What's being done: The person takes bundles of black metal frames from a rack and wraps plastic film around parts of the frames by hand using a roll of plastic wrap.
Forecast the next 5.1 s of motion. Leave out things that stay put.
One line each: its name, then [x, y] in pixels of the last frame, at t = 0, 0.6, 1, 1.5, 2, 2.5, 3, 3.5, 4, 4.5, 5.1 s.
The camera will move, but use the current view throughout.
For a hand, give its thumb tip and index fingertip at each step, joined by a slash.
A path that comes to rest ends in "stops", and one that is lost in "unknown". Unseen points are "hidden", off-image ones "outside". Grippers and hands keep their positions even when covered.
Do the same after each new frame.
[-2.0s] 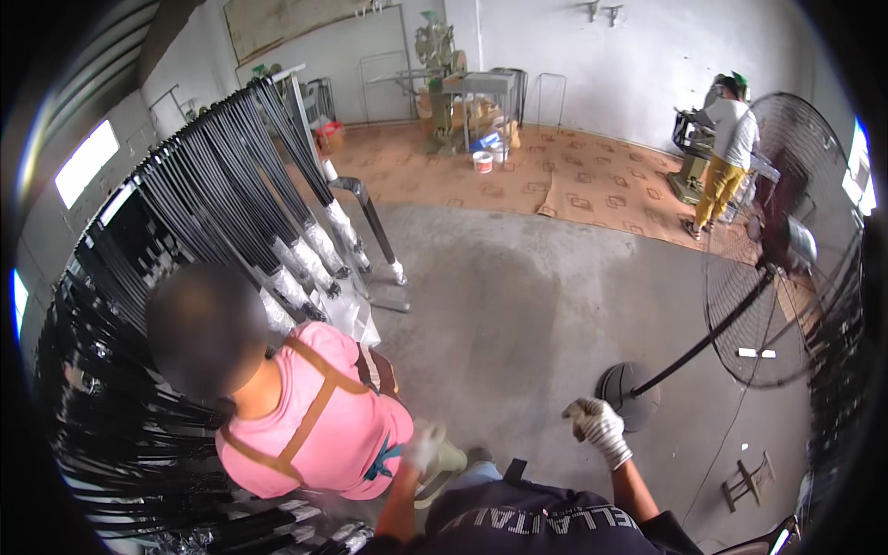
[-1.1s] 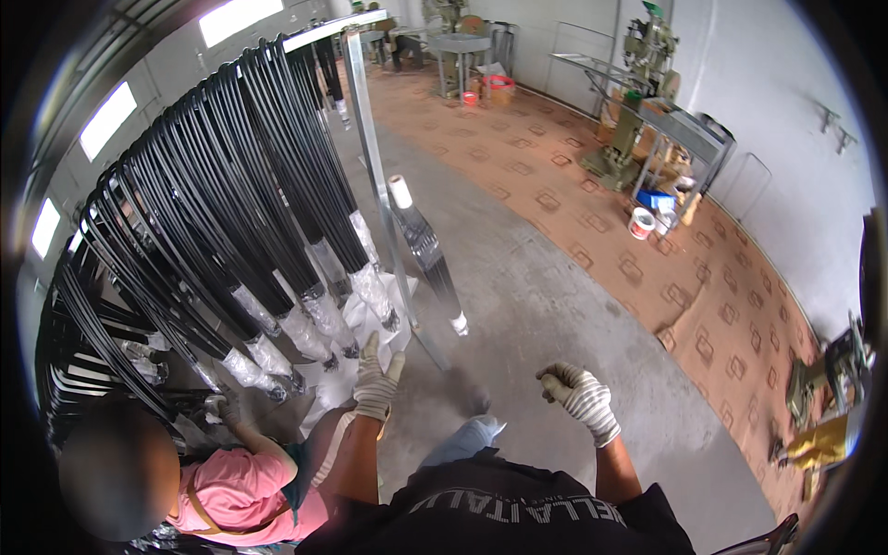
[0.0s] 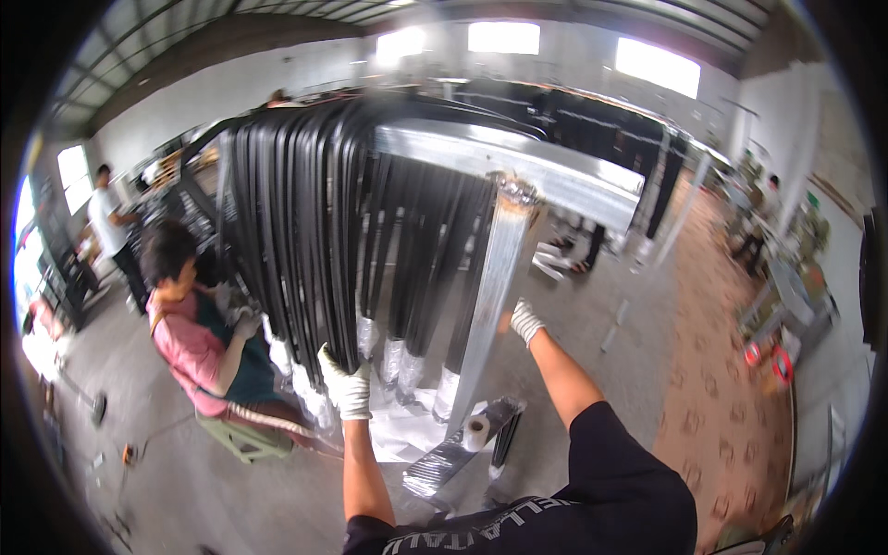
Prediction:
bundle of black U-shaped metal frames: [402, 114] outside hidden hidden [496, 458] [525, 501] [493, 485] [481, 489] [483, 485] stops
roll of plastic wrap: [476, 432] [476, 432] [476, 432] [476, 432] [476, 432] [476, 432] [476, 432] [476, 432] [505, 437] [573, 409] [577, 416]
left hand: [361, 359]/[328, 344] [378, 386]/[346, 376] [403, 499]/[315, 482] outside outside [492, 551]/[488, 531] [449, 527]/[443, 506] [463, 521]/[433, 497] [502, 493]/[473, 480] [569, 426]/[545, 427] [547, 429]/[550, 430]
right hand: [490, 288]/[487, 280] [507, 233]/[510, 226] [714, 195]/[700, 178] [815, 442]/[806, 419] [596, 464]/[606, 454] [566, 463]/[570, 455] [536, 460]/[535, 450] [495, 439]/[503, 409] [509, 437]/[494, 420] [583, 422]/[547, 412] [575, 407]/[549, 420]

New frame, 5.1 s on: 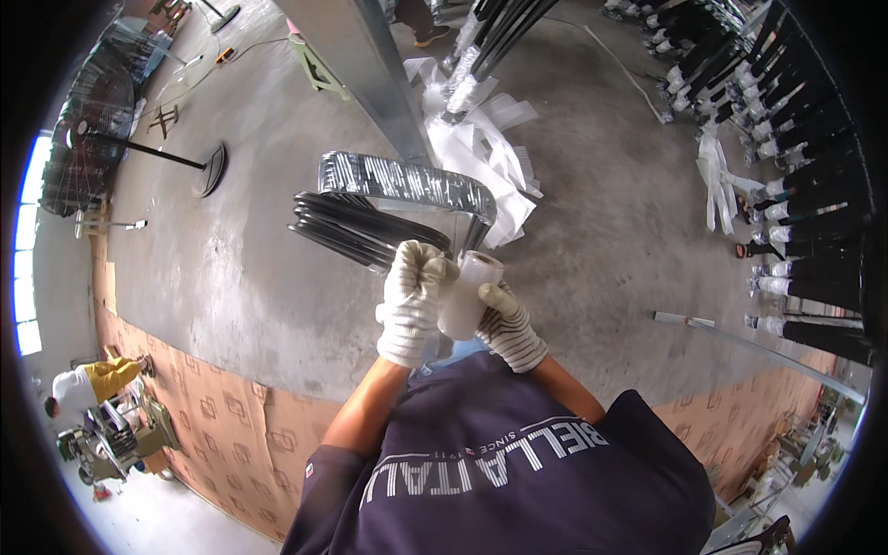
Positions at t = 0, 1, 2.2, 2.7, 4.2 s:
bundle of black U-shaped metal frames: [364, 232] [364, 232] [352, 262] [353, 273] [347, 279]
roll of plastic wrap: [469, 294] [499, 377] [473, 283] [441, 256] [403, 302]
left hand: [438, 260]/[436, 264] [471, 391]/[470, 371] [448, 293]/[449, 277] [439, 310]/[440, 298] [428, 272]/[426, 262]
right hand: [486, 286]/[466, 261] [504, 364]/[482, 358] [466, 312]/[460, 273] [436, 234]/[433, 241] [429, 307]/[442, 256]

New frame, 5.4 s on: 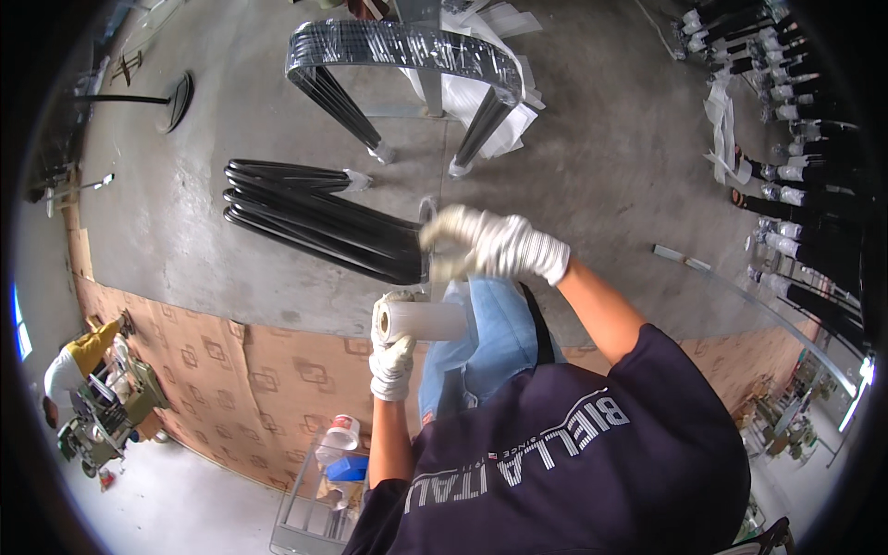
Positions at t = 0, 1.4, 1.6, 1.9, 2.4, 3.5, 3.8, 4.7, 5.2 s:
bundle of black U-shaped metal frames: [326, 229] [326, 229] [326, 229] [326, 229] [326, 229] [326, 229] [238, 291] [288, 263] [288, 281]
roll of plastic wrap: [419, 321] hidden hidden hidden hidden [361, 281] [365, 264] [344, 295] [352, 269]
left hand: [414, 337]/[404, 295] [352, 252]/[343, 244] [359, 264]/[366, 253] [373, 257]/[377, 230] [369, 250]/[370, 231] [328, 280]/[360, 276] [261, 293]/[279, 221] [340, 271]/[356, 251] [348, 261]/[362, 249]
right hand: [446, 287]/[431, 260] [375, 258]/[374, 254] [358, 241]/[367, 250] [383, 234]/[378, 234] [322, 267]/[300, 195] [369, 300]/[373, 250] [372, 297]/[368, 247] [366, 243]/[364, 238] [271, 277]/[253, 206]

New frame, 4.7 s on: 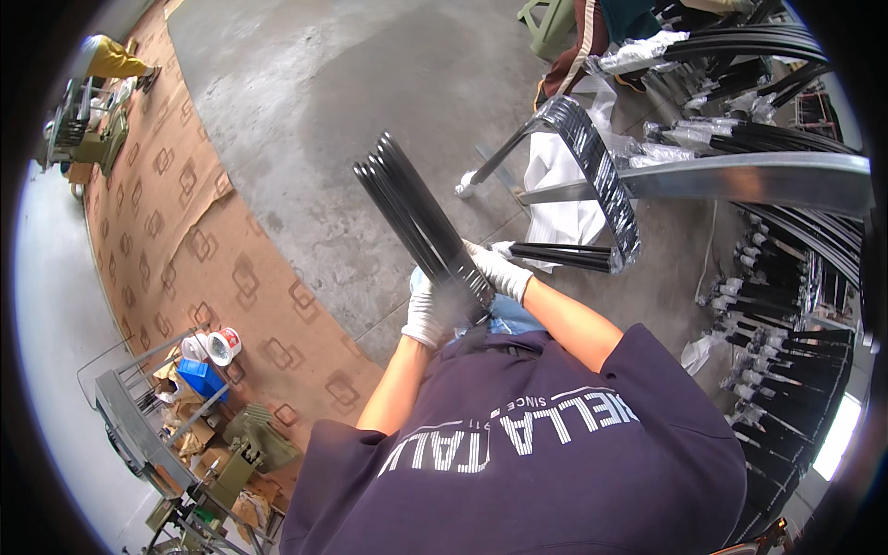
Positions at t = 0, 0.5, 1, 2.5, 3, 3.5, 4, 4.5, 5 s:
bundle of black U-shaped metal frames: [423, 229] [419, 243] [399, 213] [416, 220] [403, 240] [400, 235] [404, 232] [408, 243] [404, 283]
roll of plastic wrap: [420, 282] [414, 260] [416, 253] [439, 206] [371, 261] [395, 220] [425, 183] [386, 245] [357, 296]
left hand: [437, 265]/[457, 264] [421, 254]/[431, 254] [397, 241]/[416, 247] [420, 230]/[424, 225] [371, 251]/[376, 252] [372, 217]/[381, 236] [328, 194]/[361, 169] [345, 198]/[381, 202] [384, 292]/[357, 285]
right hand: [450, 258]/[446, 251] [383, 216]/[419, 155] [409, 256]/[420, 212] [434, 212]/[422, 211] [334, 200]/[340, 184] [380, 239]/[401, 215] [415, 189]/[422, 176] [412, 241]/[406, 251] [373, 254]/[372, 255]

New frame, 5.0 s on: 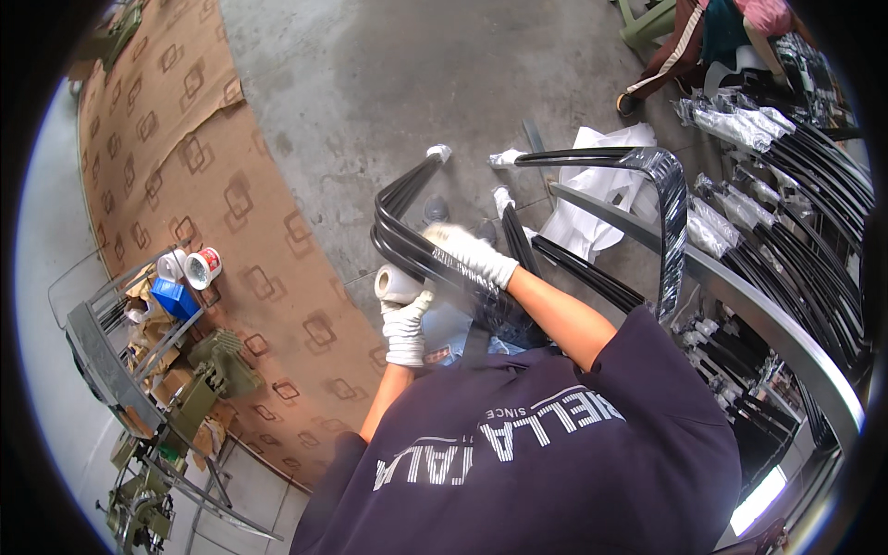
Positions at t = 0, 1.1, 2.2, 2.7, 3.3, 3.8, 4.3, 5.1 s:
bundle of black U-shaped metal frames: [447, 277] [480, 274] [449, 248] [423, 256] [371, 233] [371, 233] [371, 233] [413, 258]
roll of plastic wrap: [397, 286] [485, 153] [400, 194] [374, 209] [408, 120] hidden hidden [316, 158]
left hand: [431, 292]/[397, 270] [513, 209]/[475, 163] [446, 202]/[448, 195] [374, 194]/[385, 198] [370, 96]/[386, 113] [374, 157]/[381, 160] [362, 210]/[379, 214] [294, 136]/[316, 137]
right hand: [425, 244]/[419, 239] [476, 145]/[467, 140] [424, 183]/[418, 172] [352, 183]/[374, 179] [381, 82]/[383, 102] [410, 196]/[402, 200] [388, 210]/[386, 214] [349, 170]/[356, 143]

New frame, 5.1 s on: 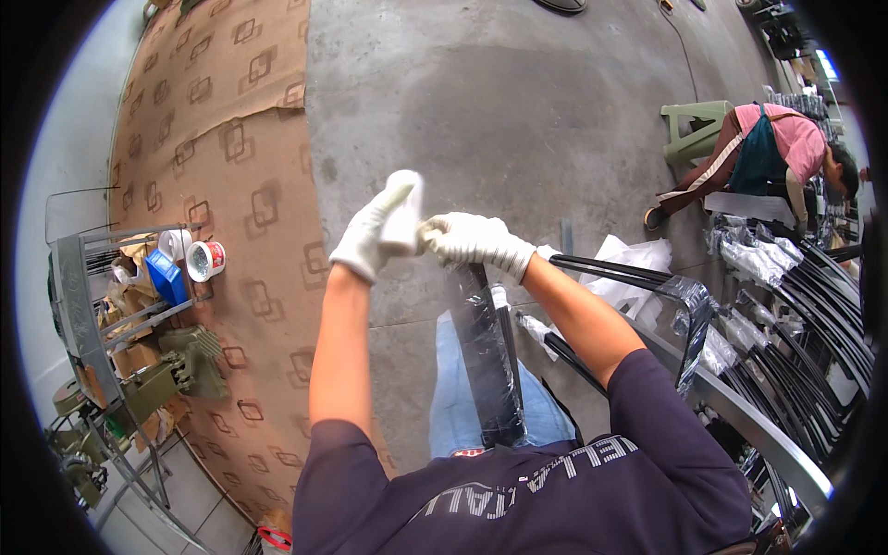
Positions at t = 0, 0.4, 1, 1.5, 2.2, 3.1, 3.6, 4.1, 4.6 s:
bundle of black U-shaped metal frames: [483, 347] [501, 331] [501, 331] [501, 331] [501, 331] [501, 331] [484, 357] [463, 360] [453, 361]
roll of plastic wrap: [402, 212] [495, 203] [476, 265] [464, 305] [463, 202] [470, 253] [473, 277] [468, 281] [461, 284]
left hand: [389, 181]/[405, 189] [458, 168]/[479, 193] [467, 234]/[468, 232] [461, 300]/[477, 296] [433, 167]/[450, 187] [477, 269]/[471, 257] [490, 266]/[471, 258] [478, 268]/[456, 239] [463, 264]/[455, 229]
right hand: [431, 238]/[442, 211] [492, 177]/[482, 187] [505, 290]/[493, 291] [490, 317]/[493, 305] [450, 176]/[448, 186] [504, 284]/[490, 290] [471, 269]/[454, 274] [475, 266]/[463, 265] [475, 268]/[453, 265]

